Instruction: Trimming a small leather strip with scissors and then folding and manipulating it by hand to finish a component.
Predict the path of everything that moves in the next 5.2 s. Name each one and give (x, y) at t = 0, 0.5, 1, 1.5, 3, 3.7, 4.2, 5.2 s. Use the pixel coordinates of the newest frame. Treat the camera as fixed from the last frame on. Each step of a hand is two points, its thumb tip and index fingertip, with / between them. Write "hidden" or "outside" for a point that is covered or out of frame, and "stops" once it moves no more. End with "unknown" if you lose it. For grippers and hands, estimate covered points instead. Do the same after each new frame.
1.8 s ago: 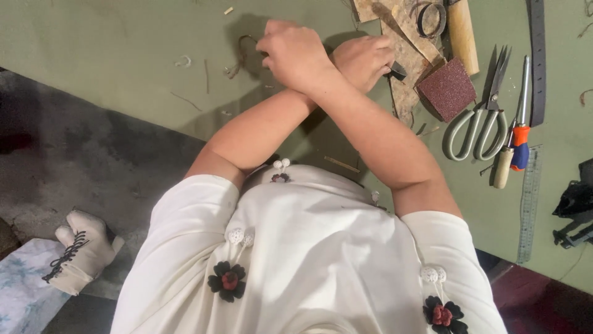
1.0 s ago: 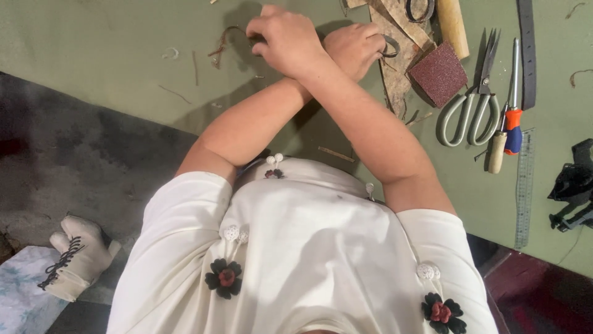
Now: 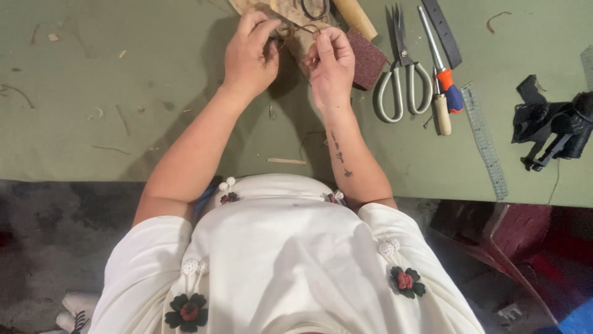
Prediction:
short dark leather strip: (298, 27) (294, 42) (293, 30) (275, 17) (265, 7) stops
thin brown thread: hidden hidden hidden hidden hidden (300, 26) (295, 22) (309, 44)
left hand: (271, 42)/(278, 23) (305, 48)/(302, 27) (294, 37)/(290, 43) (249, 9)/(249, 15) (290, 47)/(290, 50) (269, 23)/(271, 27) (253, 19)/(257, 22) (174, 32)/(174, 32)
right hand: (323, 36)/(320, 40) (306, 38)/(303, 45) (306, 38)/(307, 46) (287, 61)/(282, 46) (301, 42)/(301, 46) (336, 28)/(336, 33) (334, 29)/(335, 36) (326, 33)/(324, 32)

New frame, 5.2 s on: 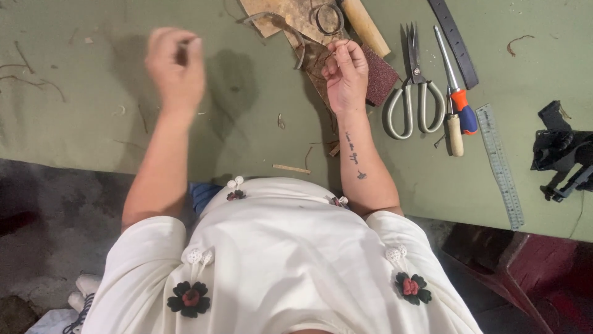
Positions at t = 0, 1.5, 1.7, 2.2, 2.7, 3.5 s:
thin brown thread: (322, 58) (319, 58) (314, 61) hidden hidden (277, 73)
left hand: (195, 41)/(195, 41) (114, 30)/(123, 34) (153, 32)/(156, 34) (303, 68)/(303, 70) (294, 87)/(292, 77) (255, 36)/(257, 40)
right hand: (339, 47)/(338, 47) (327, 55)/(325, 60) (319, 61)/(316, 65) (297, 77)/(289, 79) (286, 81)/(287, 81) (294, 71)/(292, 71)

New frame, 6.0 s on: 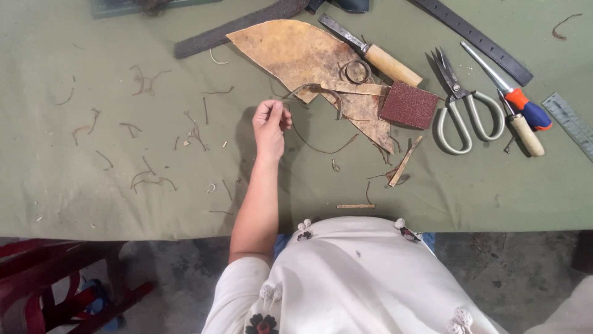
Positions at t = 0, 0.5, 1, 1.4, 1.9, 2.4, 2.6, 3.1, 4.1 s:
thin brown thread: (317, 149) (315, 153) (324, 155) (337, 156) (350, 115) (368, 128) (356, 132) (351, 139) (354, 121)
left hand: (279, 103)/(280, 105) (278, 102)/(280, 105) (284, 105)/(285, 110) (323, 120)/(325, 121) (292, 107)/(293, 112) (305, 115)/(306, 118) (330, 126)/(330, 128) (358, 134)/(360, 130) (310, 120)/(310, 124)

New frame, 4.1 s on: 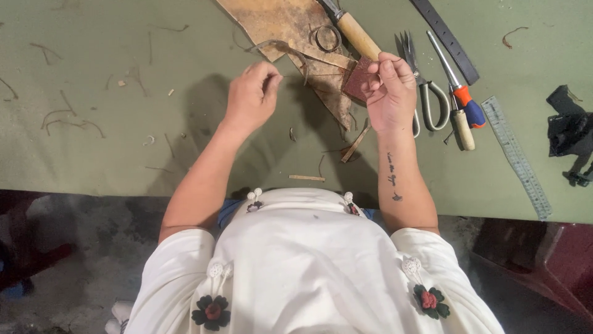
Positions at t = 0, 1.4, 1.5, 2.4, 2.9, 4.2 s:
short dark leather strip: (283, 45) (283, 45) (283, 45) (282, 46) (297, 46) (297, 93)
thin brown thread: (324, 74) (400, 57) (395, 65) stops
left hand: (275, 78)/(275, 82) (248, 53)/(244, 46) (250, 53)/(244, 45) (253, 47)/(249, 35) (247, 49)/(247, 54) (287, 82)/(283, 86)
right hand: (383, 62)/(382, 57) (409, 78)/(421, 59) (380, 83)/(387, 65) (317, 81)/(311, 65) (318, 79)/(316, 79) (321, 86)/(316, 83)

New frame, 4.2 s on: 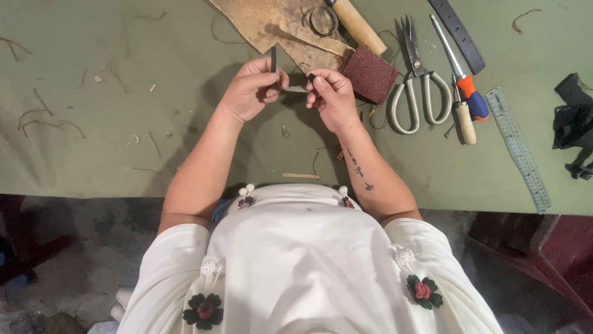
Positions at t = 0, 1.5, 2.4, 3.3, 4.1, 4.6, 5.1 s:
short dark leather strip: (289, 88) (300, 80) (298, 84) (293, 81) (285, 64) (278, 51) (269, 54)
thin brown thread: (393, 63) (393, 63) (393, 63) hidden (401, 84) (347, 66) (305, 51)
left hand: (279, 75)/(274, 81) (294, 81)/(296, 85) (297, 85)/(297, 84) (290, 81)/(290, 84) (277, 75)/(278, 73) (270, 62)/(267, 63) (262, 66)/(264, 65)
right hand: (316, 78)/(310, 74) (305, 81)/(308, 78) (301, 82)/(301, 82) (387, 66)/(395, 62) (418, 45)/(409, 48) (362, 12)/(357, 33) (288, 46)/(292, 43)

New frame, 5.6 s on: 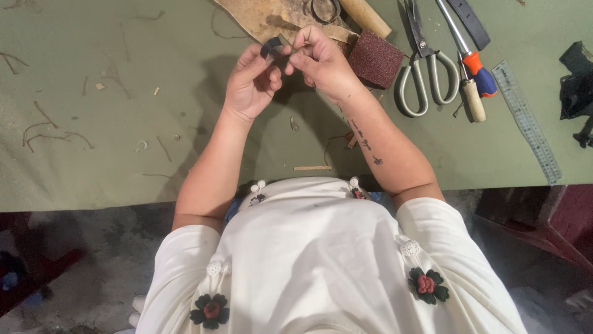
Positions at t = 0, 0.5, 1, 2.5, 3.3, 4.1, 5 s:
short dark leather strip: (271, 45) (283, 50) (276, 42) (273, 39) (268, 37) (293, 36) (312, 47)
thin brown thread: (292, 48) (295, 50) (298, 53) hidden (291, 53) (309, 50) hidden
left hand: (266, 58)/(265, 57) (278, 62)/(277, 61) (272, 56)/(270, 55) (272, 54)/(268, 60) (270, 52)/(266, 58) (295, 54)/(296, 54) (309, 63)/(307, 56)
right hand: (289, 55)/(297, 50) (292, 56)/(300, 51) (308, 64)/(315, 62) (274, 67)/(276, 64) (304, 58)/(308, 66) (318, 53)/(319, 57) (323, 49)/(323, 55)

